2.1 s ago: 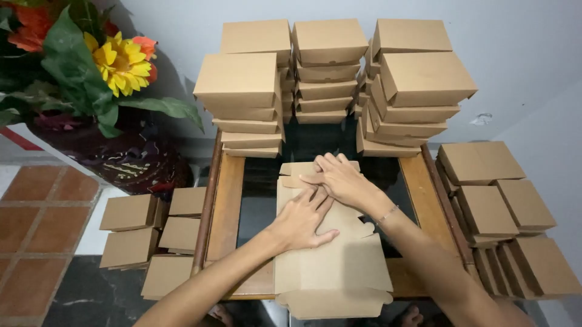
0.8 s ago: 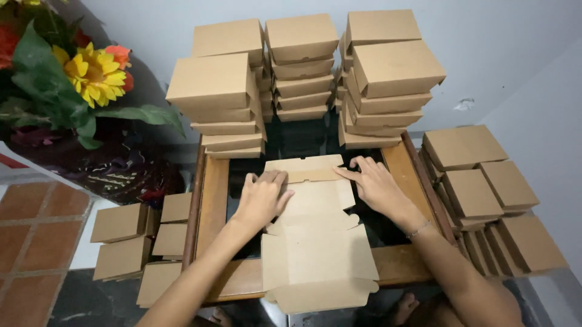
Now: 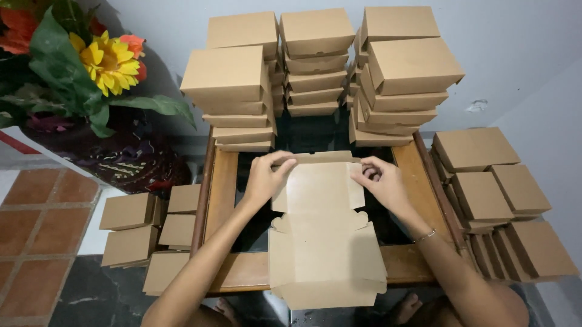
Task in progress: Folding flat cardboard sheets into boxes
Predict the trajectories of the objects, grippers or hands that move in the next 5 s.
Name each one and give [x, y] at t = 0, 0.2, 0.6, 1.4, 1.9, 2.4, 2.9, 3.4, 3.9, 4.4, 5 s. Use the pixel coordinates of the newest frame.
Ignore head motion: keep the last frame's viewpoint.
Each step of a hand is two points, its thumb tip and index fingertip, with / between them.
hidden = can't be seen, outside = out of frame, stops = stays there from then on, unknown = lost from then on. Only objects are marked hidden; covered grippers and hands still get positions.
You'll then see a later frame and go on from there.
flat brown cardboard box blank: [324, 225] [325, 223] [326, 212] [319, 200] [319, 211] [321, 215] [320, 215] [320, 217] [320, 220] stops
left hand: [296, 161]/[299, 157] [296, 159]/[294, 148] [288, 153]/[290, 150] [293, 139]/[292, 144] [275, 139]/[316, 170] [331, 200]/[336, 180] [328, 208]/[335, 181] [327, 221]/[336, 185] [329, 233]/[336, 190] [329, 232]/[345, 211] [333, 238]/[347, 215]
right hand: [354, 178]/[360, 164] [356, 170]/[358, 167] [365, 161]/[374, 143] [319, 223]/[319, 191] [318, 221]/[322, 197] [312, 230]/[324, 215] [314, 233]/[325, 202] [336, 273]/[354, 255] [335, 211]/[329, 192] [339, 188]/[342, 184] [317, 187]/[331, 184]

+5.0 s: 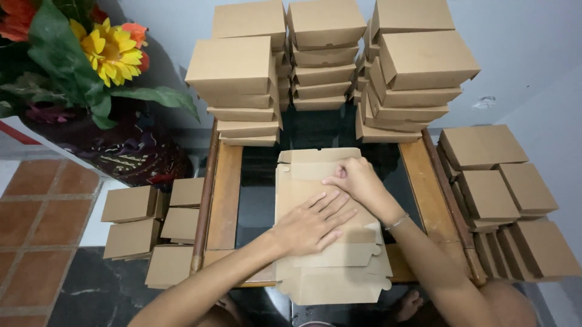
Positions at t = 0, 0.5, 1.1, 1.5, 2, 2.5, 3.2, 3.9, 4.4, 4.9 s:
flat brown cardboard box blank: [327, 219] [326, 220] [328, 219] [328, 220] [328, 218] [326, 218] [330, 218] [330, 203] [322, 184] [327, 184]
left hand: [341, 236]/[356, 213] [338, 234]/[345, 219] [342, 234]/[349, 206] [337, 225]/[332, 189] [310, 228]/[305, 182] [309, 230]/[302, 163] [306, 259]/[311, 185] [298, 172]/[287, 183] [290, 152]/[292, 157] [305, 154]/[303, 162]
right hand: [324, 184]/[339, 181] [289, 186]/[302, 179] [322, 186]/[344, 180] [349, 186]/[371, 181] [346, 186]/[371, 181] [306, 178]/[316, 169] [363, 185]/[384, 187] [361, 203]/[354, 195] [330, 218]/[327, 190] [325, 218]/[325, 189]

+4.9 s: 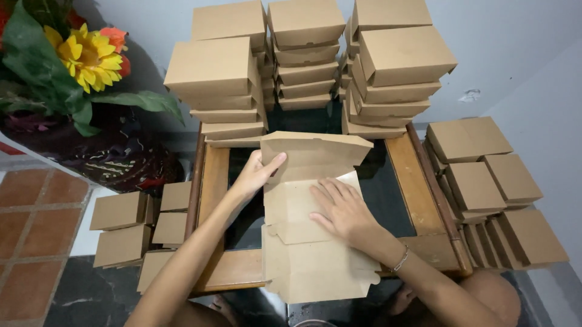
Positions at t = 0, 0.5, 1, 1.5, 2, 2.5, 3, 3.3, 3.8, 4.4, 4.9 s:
flat brown cardboard box blank: [312, 184] [316, 194] [318, 205] [320, 218] [318, 219] [318, 223] [316, 223] [315, 223] [317, 223] stops
left hand: [287, 155]/[287, 163] [285, 171]/[286, 157] [307, 176]/[318, 173] [309, 195]/[324, 182] [310, 201]/[323, 187] [327, 239]/[324, 199] [324, 243]/[332, 206] [325, 243]/[333, 206] [328, 243]/[331, 205] [324, 231]/[322, 195] [274, 198]/[289, 182]
right hand: [312, 218]/[311, 189] [305, 222]/[311, 190] [359, 258]/[349, 251] [348, 231]/[343, 207] [350, 192]/[345, 180] [337, 192]/[334, 188] [323, 182]/[334, 179] [304, 180]/[316, 176] [290, 184]/[308, 174] [345, 181]/[367, 178] [359, 183]/[362, 177]

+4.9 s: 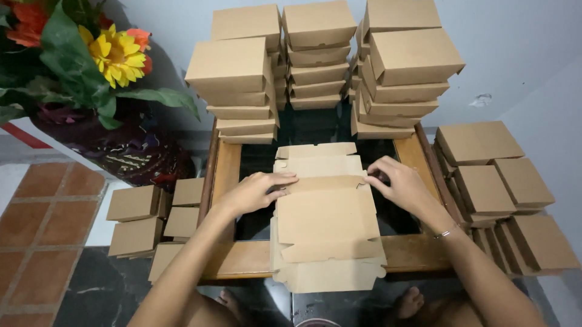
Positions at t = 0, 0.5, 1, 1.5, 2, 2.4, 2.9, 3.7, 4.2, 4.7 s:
flat brown cardboard box blank: [327, 216] [328, 205] [326, 194] [327, 188] [339, 174] [373, 192] [349, 205] [326, 206] [328, 209] [330, 212]
left hand: [283, 192]/[298, 178] [288, 177]/[296, 173] [289, 173]/[296, 166] [286, 172]/[289, 158] [307, 209]/[292, 194] [291, 226]/[303, 183] [296, 186]/[300, 163] [314, 215]/[323, 209] [322, 199]/[324, 192] [307, 159]/[311, 135]
right hand: [366, 181]/[369, 175] [361, 180]/[354, 177] [354, 164]/[351, 165] [367, 175]/[371, 158] [368, 175]/[369, 171] [370, 167]/[367, 161] [348, 178]/[349, 173] [301, 156]/[300, 136] [322, 186]/[320, 161] [313, 187]/[314, 165]

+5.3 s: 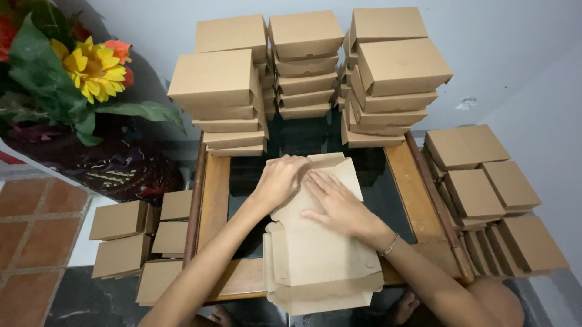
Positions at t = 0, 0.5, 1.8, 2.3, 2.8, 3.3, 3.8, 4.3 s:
left hand: [299, 170]/[310, 167] [297, 187]/[309, 184] [294, 175]/[301, 174] [300, 196]/[299, 179] [313, 211]/[299, 182] [339, 236]/[317, 194] [334, 247]/[328, 202] [336, 258]/[329, 204]
right hand: [301, 217]/[304, 183] [332, 184]/[330, 157] [333, 170]/[328, 166] [328, 197]/[326, 177] [328, 200]/[329, 182] [331, 190]/[326, 179] [322, 185]/[304, 176] [308, 182]/[290, 180]

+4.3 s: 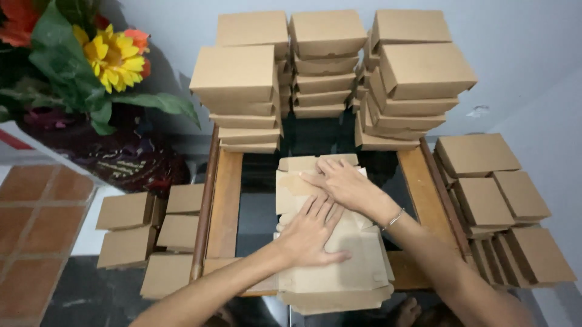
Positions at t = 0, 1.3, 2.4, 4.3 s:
left hand: [349, 260]/[343, 206] [353, 250]/[345, 204] [352, 247]/[344, 205] [313, 192]/[315, 175]
right hand: [323, 183]/[304, 180] [376, 188]/[353, 176] [339, 189]/[313, 182] unknown

